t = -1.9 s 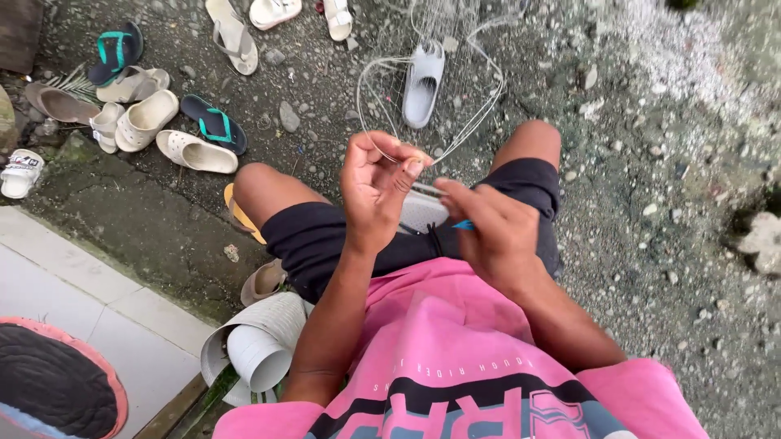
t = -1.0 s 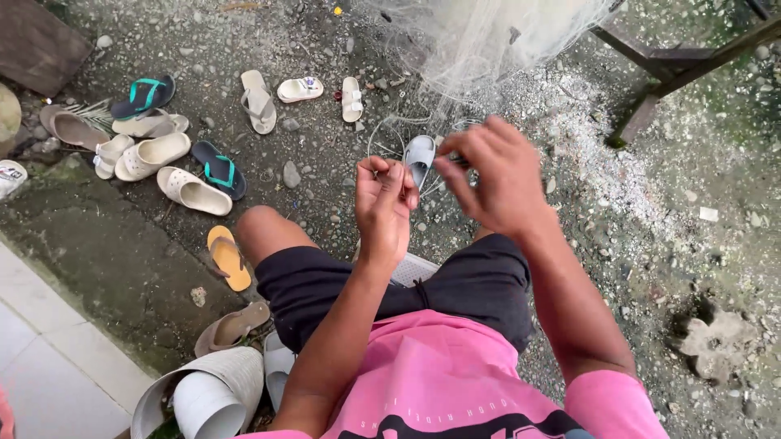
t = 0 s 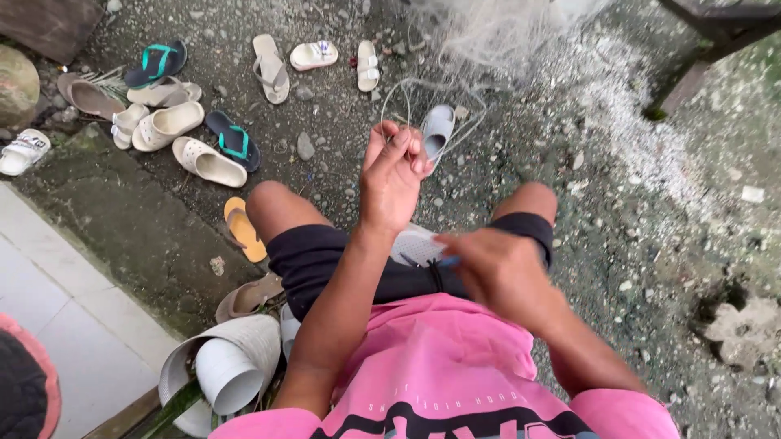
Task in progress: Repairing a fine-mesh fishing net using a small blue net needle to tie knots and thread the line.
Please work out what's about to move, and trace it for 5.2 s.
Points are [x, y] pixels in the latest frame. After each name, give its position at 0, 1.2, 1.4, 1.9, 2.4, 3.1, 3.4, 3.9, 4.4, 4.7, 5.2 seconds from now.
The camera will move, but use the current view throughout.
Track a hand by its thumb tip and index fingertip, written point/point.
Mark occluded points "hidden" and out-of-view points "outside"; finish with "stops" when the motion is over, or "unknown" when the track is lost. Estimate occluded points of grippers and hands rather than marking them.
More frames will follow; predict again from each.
small blue net needle: [447, 261] [458, 175] [458, 169] [457, 162] [456, 169] [476, 150] [476, 154] [705, 162] [512, 143] [520, 165] [515, 173]
fine-mesh fishing net with pale edge line: [433, 95] [468, 103] [468, 101] [469, 102] [468, 104] [484, 102] [489, 99] [467, 98] [483, 90] [483, 99] [478, 118]
left hand: [404, 134]/[394, 130] [444, 153]/[417, 134] [442, 150]/[416, 135] [441, 156]/[415, 142] [442, 152]/[418, 141] [465, 160]/[437, 151] [470, 158]/[439, 154] [445, 157]/[423, 146] [452, 129]/[455, 115] [461, 127]/[468, 122] [458, 137]/[462, 139]
right hand: [458, 251]/[439, 234] [460, 188]/[474, 173] [460, 180]/[474, 171] [463, 175]/[478, 170] [460, 179]/[473, 175] [485, 157]/[489, 139] [479, 156]/[484, 146] [694, 168]/[691, 153] [490, 131]/[494, 125] [505, 155]/[505, 155] [500, 164]/[500, 165]

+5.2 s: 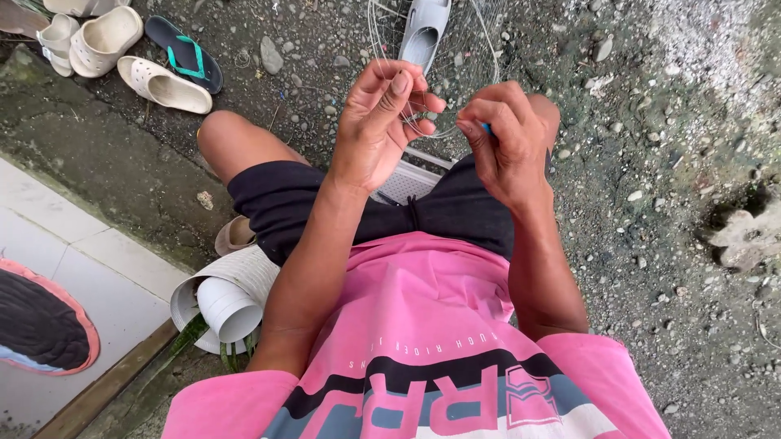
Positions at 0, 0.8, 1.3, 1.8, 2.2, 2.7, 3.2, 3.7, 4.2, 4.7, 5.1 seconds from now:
small blue net needle: [486, 128] [464, 120] [455, 134] [462, 141] [463, 138] [480, 203] [518, 165] [486, 110] [501, 129] [506, 134] [510, 138]
fine-mesh fishing net with pale edge line: [433, 49] [427, 57] [416, 64] [420, 71] [418, 73] [392, 63] [384, 51] [405, 32] [440, 42] [448, 57] [447, 61]
left hand: [406, 81]/[413, 82] [377, 91]/[384, 90] [370, 97]/[375, 92] [383, 95]/[389, 92] [391, 103]/[398, 97] [354, 87]/[361, 78] [339, 85]/[343, 73] [321, 73]/[328, 64] [368, 87]/[360, 76] [424, 112]/[380, 86] [366, 75]/[374, 79]
right hand: [464, 116]/[466, 115] [434, 109]/[443, 103] [435, 115]/[433, 117] [439, 120]/[435, 125] [431, 122]/[440, 125] [448, 209]/[448, 193] [485, 166]/[477, 160] [444, 98]/[445, 101] [466, 121]/[466, 119] [480, 127]/[480, 126] [482, 131]/[485, 129]

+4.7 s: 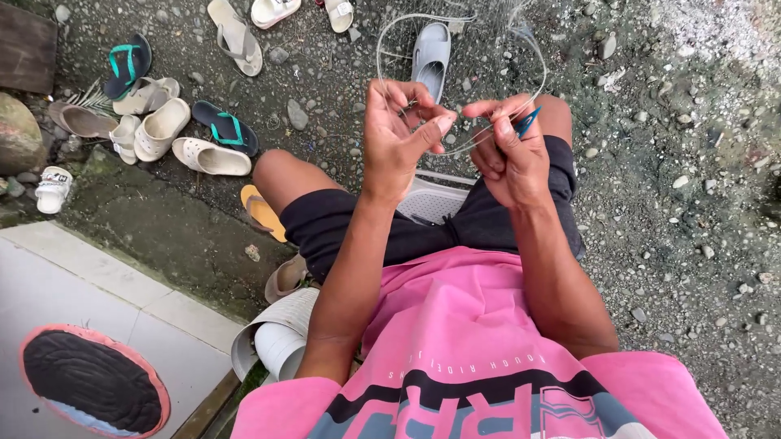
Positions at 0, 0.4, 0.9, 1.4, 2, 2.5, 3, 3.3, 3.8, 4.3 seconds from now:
small blue net needle: [526, 123] [530, 128] [528, 135] [531, 140] [537, 124] [532, 112] [515, 107] [528, 109] [538, 109] [550, 104]
fine-mesh fishing net with pale edge line: [459, 67] [458, 71] [459, 84] [457, 83] [463, 91] [465, 82] [452, 73] [472, 76] stops
left hand: [446, 118]/[404, 104] [390, 96]/[398, 99] [390, 104]/[395, 107] [390, 105]/[400, 110] [397, 108]/[405, 111] [428, 109]/[403, 111] [442, 105]/[400, 101] [456, 113]/[415, 102] [433, 91]/[417, 99] [411, 77]/[421, 89]
right hand: [500, 122]/[500, 122] [503, 126]/[505, 125] [500, 133]/[503, 133] [504, 131]/[508, 133] [508, 123]/[512, 123] [501, 117]/[504, 115] [486, 111]/[488, 109] [504, 106]/[506, 110] [483, 113]/[510, 111] [495, 112]/[522, 110]

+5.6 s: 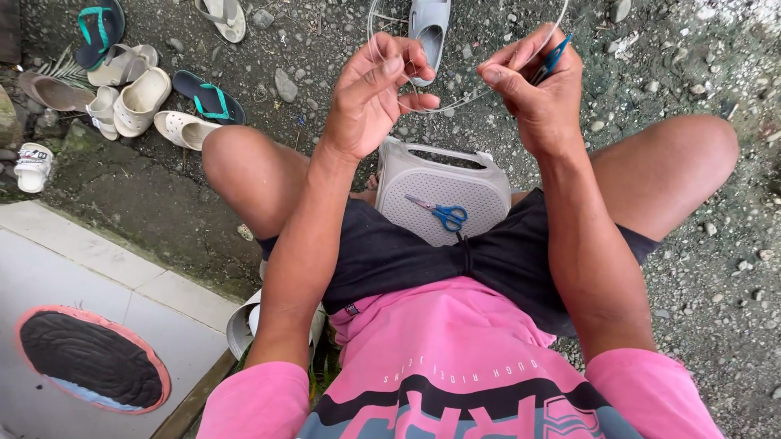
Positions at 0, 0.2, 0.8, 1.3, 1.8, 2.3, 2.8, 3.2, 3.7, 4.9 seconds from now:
small blue net needle: [550, 59] [547, 58] [542, 43] [508, 125] [460, 243] [481, 31] [467, 52] [469, 40] [463, 58] [465, 55]
fine-mesh fishing net with pale edge line: [469, 39] [464, 42] [427, 26] outside outside outside [396, 9] [403, 11] [401, 20] [409, 27]
left hand: [399, 63]/[397, 64] [401, 80]/[391, 68] [388, 73]/[375, 66] [334, 85]/[322, 79] [330, 77]/[318, 70] [354, 77]/[340, 69] [370, 81]/[345, 62] [385, 80]/[356, 72] [377, 75]/[348, 68] [364, 68]/[356, 58]
right hand: [483, 69]/[518, 63] [481, 68]/[515, 61] [506, 36]/[503, 25] [552, 346]/[482, 340] [547, 314]/[548, 309] [448, 22]/[441, 27] [419, 65]/[422, 66] [426, 45]/[420, 48] [411, 72]/[415, 70] [412, 72]/[416, 68]

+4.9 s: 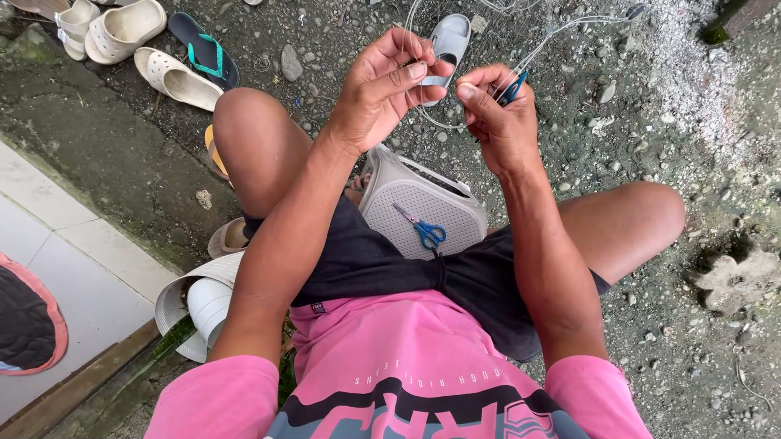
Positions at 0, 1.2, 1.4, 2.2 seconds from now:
small blue net needle: [511, 88] [527, 138] [568, 108] [532, 111]
left hand: [423, 70]/[419, 58] [418, 68]/[410, 61] [419, 71]/[414, 65] [431, 78]/[423, 75]
right hand: [459, 88]/[463, 85] [487, 139]/[471, 147] [531, 99]/[506, 104] [476, 94]/[496, 74]

